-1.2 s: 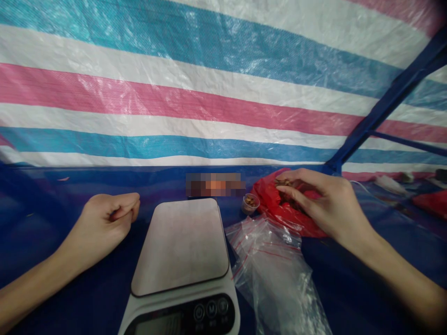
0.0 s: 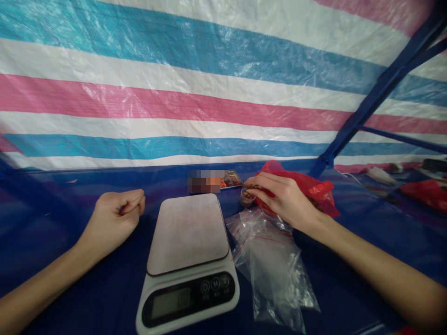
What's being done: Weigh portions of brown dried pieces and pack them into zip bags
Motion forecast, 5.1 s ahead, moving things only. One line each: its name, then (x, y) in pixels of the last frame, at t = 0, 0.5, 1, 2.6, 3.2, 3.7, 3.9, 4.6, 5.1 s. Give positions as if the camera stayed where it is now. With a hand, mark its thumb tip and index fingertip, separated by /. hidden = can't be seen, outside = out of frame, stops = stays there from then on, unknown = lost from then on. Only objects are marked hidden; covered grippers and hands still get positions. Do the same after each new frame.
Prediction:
left hand: (135, 209)/(120, 214) (139, 205)/(142, 210) (135, 208)/(139, 214) stops
right hand: (250, 189)/(243, 189) (249, 191)/(246, 193) (250, 195)/(241, 200) (284, 169)/(275, 174) (248, 193)/(242, 200) (247, 194)/(243, 199) (252, 189)/(242, 195) (244, 195)/(228, 192) (231, 209)/(216, 199)

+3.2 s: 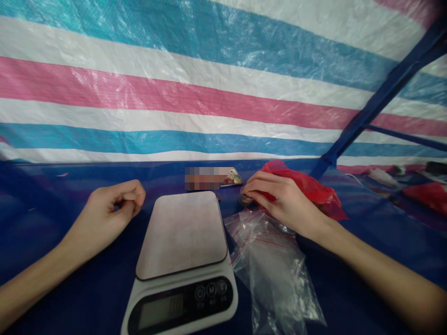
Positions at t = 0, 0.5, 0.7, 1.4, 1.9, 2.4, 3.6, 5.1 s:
right hand: (249, 191)/(243, 198) (248, 192)/(244, 198) (254, 187)/(242, 193) (245, 194)/(227, 190) (230, 208)/(214, 197) (227, 211)/(213, 200) (255, 181)/(244, 182) (251, 184)/(246, 184)

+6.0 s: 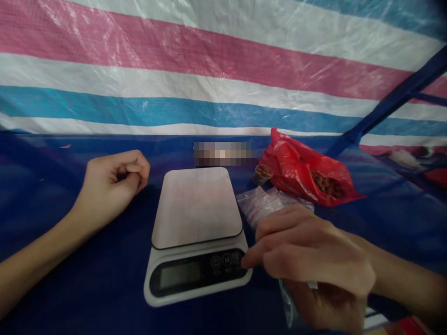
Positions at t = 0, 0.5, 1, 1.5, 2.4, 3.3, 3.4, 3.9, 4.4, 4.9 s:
small clear plastic cup: (263, 175) (263, 175) (263, 172) (228, 185) (208, 194) stops
small clear zip bag: hidden hidden hidden hidden (291, 221) (293, 201) (282, 186) (200, 79) (195, 98) (209, 116)
left hand: (133, 181)/(143, 183) (135, 181)/(141, 184) (137, 182)/(140, 185) (134, 184)/(139, 183) (134, 181)/(140, 181) (117, 151)/(128, 162) (134, 130)/(149, 151) (202, 86)/(222, 91) (186, 104)/(200, 103) (212, 127)/(218, 119)
right hand: (271, 275)/(276, 295) (266, 268)/(253, 283) (256, 179)/(254, 155) (217, 195)/(223, 178) (280, 222)/(277, 209) (297, 186)/(296, 183) (292, 171)/(293, 168) (236, 100)/(194, 90) (235, 136)/(172, 121) (229, 140)/(199, 148)

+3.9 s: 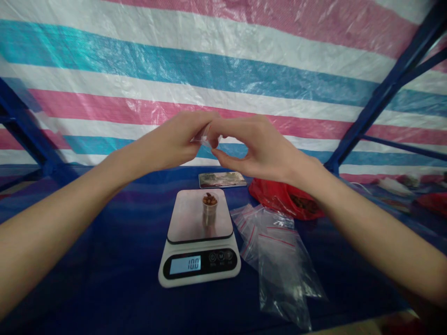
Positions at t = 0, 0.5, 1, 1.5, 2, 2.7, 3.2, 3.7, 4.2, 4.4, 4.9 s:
small clear plastic cup: (210, 207) (210, 207) (210, 207) (210, 207) (210, 158) (191, 171) (235, 152) (238, 170) (241, 186) (241, 191) (241, 191)
small clear zip bag: (205, 141) (203, 147) (210, 154) (186, 166) (181, 174) (181, 176) (168, 174) (203, 196) (229, 209) (226, 210) (233, 208)
left hand: (206, 142)/(216, 143) (198, 149)/(205, 148) (211, 160)/(215, 155) (190, 170)/(194, 165) (191, 179)/(189, 175) (194, 184)/(199, 174) (184, 158)/(178, 150) (223, 178)/(218, 186) (227, 189)/(229, 205) (222, 188)/(219, 206) (224, 191)/(222, 208)
right hand: (219, 150)/(203, 148) (223, 164)/(191, 157) (220, 167)/(204, 171) (218, 218)/(203, 201) (210, 165)/(204, 151) (190, 181)/(183, 168) (231, 153)/(229, 150) (237, 185)/(235, 194) (238, 191)/(234, 206) (236, 192)/(235, 209) (241, 190)/(244, 210)

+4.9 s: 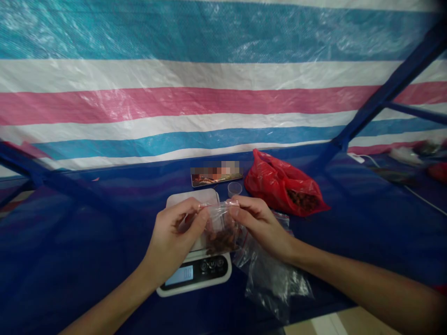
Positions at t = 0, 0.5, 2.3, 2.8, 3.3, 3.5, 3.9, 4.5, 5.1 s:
small clear zip bag: (219, 228) (222, 239) (325, 225) (327, 193) (328, 170) (328, 171) (329, 169) (359, 221) (165, 181)
left hand: (210, 210)/(208, 226) (220, 217)/(215, 230) (128, 173)/(127, 183) (131, 173)/(132, 185) (143, 176)/(144, 192) (149, 179)/(149, 193) (144, 181)/(139, 195) (157, 195)/(164, 204) (151, 182)/(154, 188)
right hand: (228, 209)/(232, 227) (220, 217)/(220, 232) (305, 212)/(316, 220) unknown

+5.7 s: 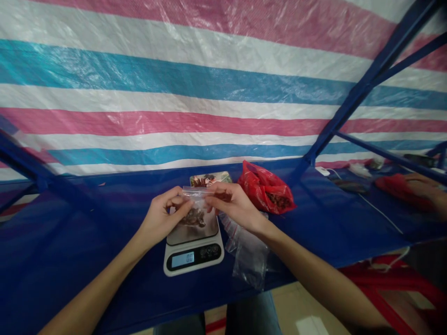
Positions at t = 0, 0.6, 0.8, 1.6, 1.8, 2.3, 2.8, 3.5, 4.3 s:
small clear zip bag: (195, 208) (145, 211) stops
small clear zip bag: hidden hidden hidden (234, 202) (222, 199) (220, 207) (209, 221) (206, 234) (150, 194)
right hand: (203, 201)/(202, 201) (253, 190)/(252, 191) (248, 219)/(255, 218) (239, 197)/(240, 193) (224, 195)/(225, 202) (224, 212)/(215, 208) (219, 227)/(207, 221) (210, 235)/(201, 233) (277, 193)/(268, 194)

